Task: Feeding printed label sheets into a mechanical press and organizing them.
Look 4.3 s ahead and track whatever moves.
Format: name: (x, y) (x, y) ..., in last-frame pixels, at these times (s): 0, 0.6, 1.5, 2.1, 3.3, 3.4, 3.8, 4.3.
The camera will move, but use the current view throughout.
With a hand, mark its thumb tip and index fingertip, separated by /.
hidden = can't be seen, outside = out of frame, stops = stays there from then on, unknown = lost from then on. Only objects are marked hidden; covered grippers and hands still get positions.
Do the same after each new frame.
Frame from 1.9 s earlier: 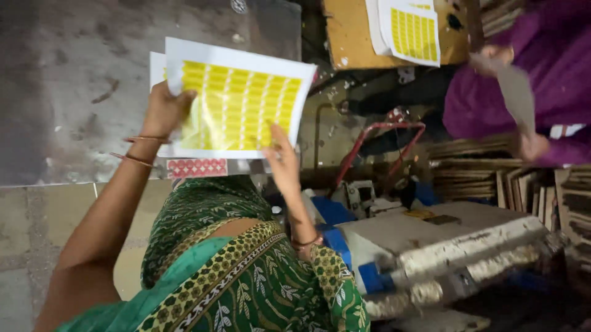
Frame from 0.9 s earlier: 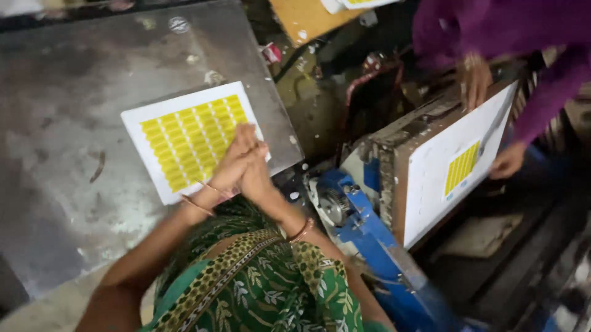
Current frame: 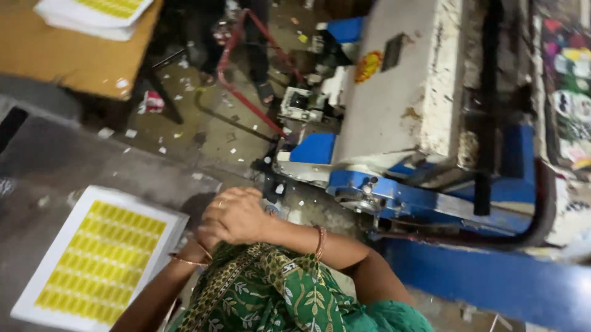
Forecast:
yellow label sheet: (379, 77) (379, 77) (121, 163) (125, 229) (64, 281) (64, 281) (64, 281) hidden
yellow label sheet: hidden hidden (295, 79) hidden (368, 74) (331, 76) (139, 149) (66, 262)
left hand: (235, 207)/(250, 197) (293, 153)/(290, 135) (97, 215)/(100, 212) (24, 263)/(4, 261) (189, 197)/(182, 183) (189, 201)/(182, 186) (178, 204)/(152, 191) (23, 288)/(9, 292)
right hand: (207, 232)/(207, 221) (362, 105)/(353, 87) (124, 236)/(92, 224) (164, 226)/(140, 193) (350, 100)/(357, 92) (300, 112)/(322, 94) (178, 185)/(157, 177) (136, 257)/(112, 243)

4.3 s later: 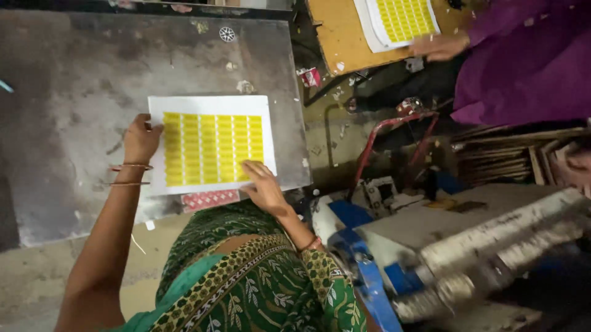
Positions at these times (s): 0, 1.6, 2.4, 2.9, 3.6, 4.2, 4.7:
yellow label sheet: (213, 146) (232, 167) hidden hidden hidden hidden hidden
yellow label sheet: hidden (447, 188) (217, 146) (223, 153) (164, 140) stops
yellow label sheet: hidden (491, 158) hidden hidden hidden (360, 145) (243, 142)
left hand: (160, 123)/(152, 116) (300, 191)/(307, 179) (168, 122)/(166, 119) (173, 113)/(174, 108) (301, 183)/(306, 166) (293, 190)/(299, 179) (200, 138)/(195, 147)
right hand: (242, 186)/(243, 163) (392, 201)/(422, 201) (247, 190)/(248, 167) (269, 186)/(282, 161) outside/(494, 323) (348, 204)/(370, 186) (245, 191)/(245, 170)

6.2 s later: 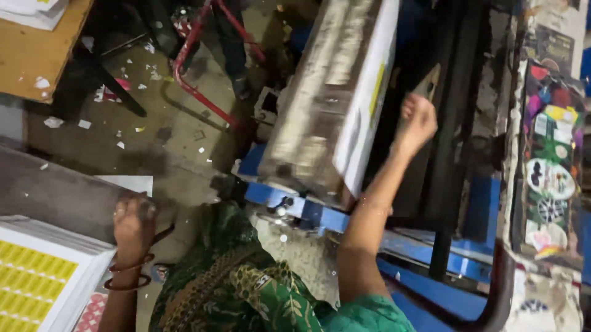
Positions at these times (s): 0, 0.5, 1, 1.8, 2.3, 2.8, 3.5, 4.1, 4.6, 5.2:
yellow label sheet: (377, 89) (150, 117) (58, 238) (82, 247) (36, 291) (36, 291) (36, 291) hidden hidden hidden
yellow label sheet: hidden (278, 48) (278, 48) hidden hidden (289, 81) outside outside outside outside
yellow label sheet: hidden hidden hidden hidden hidden (260, 16) (260, 16) hidden hidden (332, 63)
left hand: (151, 206)/(144, 192) (151, 218)/(139, 203) outside outside (130, 221)/(116, 205) (140, 224)/(129, 209) outside/(5, 289) outside outside (98, 241)/(83, 235)
right hand: (419, 97)/(405, 99) (193, 170)/(184, 142) (60, 283)/(33, 274) (122, 244)/(96, 221) (359, 138)/(354, 137) (262, 119)/(282, 97) (67, 301)/(36, 288) (125, 231)/(98, 204) (167, 219)/(155, 204) (320, 80)/(330, 74)

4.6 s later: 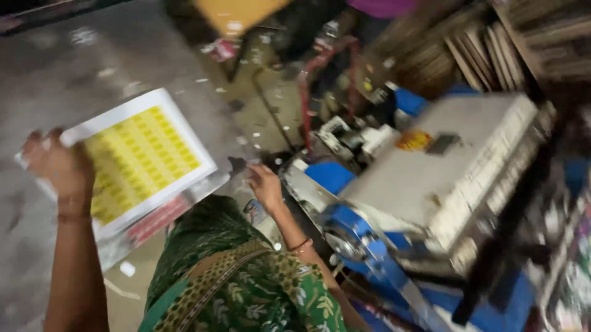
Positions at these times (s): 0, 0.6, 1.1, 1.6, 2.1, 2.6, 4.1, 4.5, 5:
yellow label sheet: hidden (425, 133) (301, 102) (164, 150) (135, 162) (76, 176) (76, 176) hidden hidden
yellow label sheet: hidden (386, 44) (386, 44) hidden hidden hidden (181, 165) (151, 167) (68, 169)
left hand: (80, 153)/(65, 139) (198, 166)/(192, 154) (218, 168)/(214, 151) (105, 143)/(100, 150) (61, 146)/(56, 136) (137, 162)/(127, 148) (108, 159)/(105, 165) (60, 154)/(44, 139) (125, 159)/(113, 146)
right hand: (250, 179)/(252, 162) (403, 139)/(411, 139) (291, 151)/(291, 142) (179, 172)/(173, 153) (201, 175)/(203, 146) (322, 176)/(323, 176) (191, 183)/(187, 165) (203, 192)/(199, 152) (282, 184)/(282, 177)

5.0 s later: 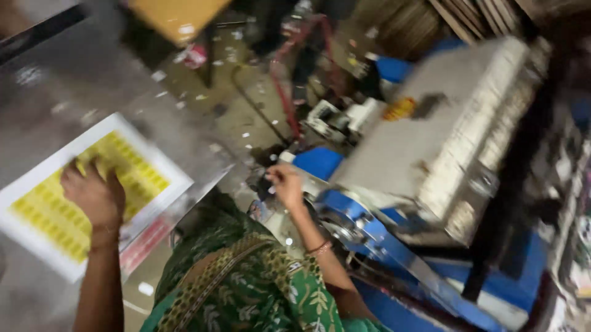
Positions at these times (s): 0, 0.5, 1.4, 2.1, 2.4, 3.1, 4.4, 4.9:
yellow label sheet: hidden (416, 113) (118, 182) (129, 190) (96, 206) (96, 206) hidden hidden
yellow label sheet: hidden (335, 19) (335, 19) hidden hidden (382, 104) (142, 187) (81, 212)
left hand: (110, 174)/(95, 164) (207, 176)/(204, 159) (70, 192)/(68, 191) (50, 181)/(45, 178) (131, 181)/(118, 171) (218, 190)/(217, 173) (55, 184)/(53, 180) (173, 188)/(163, 174)
right hand: (274, 175)/(273, 168) (413, 130)/(415, 133) (159, 212)/(147, 196) (191, 197)/(187, 166) (268, 192)/(267, 183) (342, 127)/(367, 120) (191, 200)/(189, 169) (309, 184)/(308, 181)

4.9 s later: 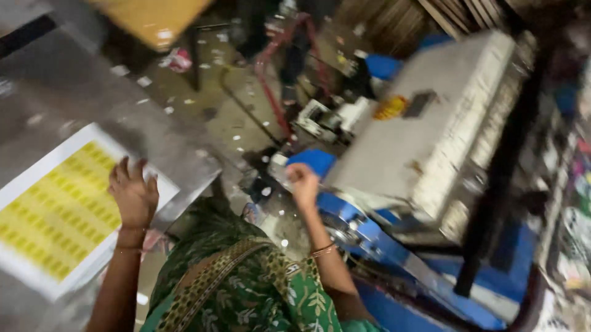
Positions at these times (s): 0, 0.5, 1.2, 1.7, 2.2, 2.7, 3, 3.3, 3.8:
yellow label sheet: hidden (404, 114) (170, 134) (111, 179) (119, 191) (61, 214) stops
yellow label sheet: hidden hidden (357, 109) hidden hidden hidden (414, 115) (271, 100) (126, 176)
left hand: (151, 178)/(140, 163) (205, 184)/(202, 168) (129, 174)/(114, 164) outside (13, 196)/(9, 184) (117, 188)/(105, 178) (178, 181)/(170, 175) (193, 187)/(189, 174) (86, 188)/(92, 195)
right hand: (294, 172)/(293, 169) (398, 127)/(400, 132) (146, 206)/(129, 189) (143, 202)/(138, 169) (183, 195)/(179, 173) (457, 166)/(444, 168) (396, 122)/(404, 120) (271, 160)/(279, 133) (137, 221)/(120, 202)

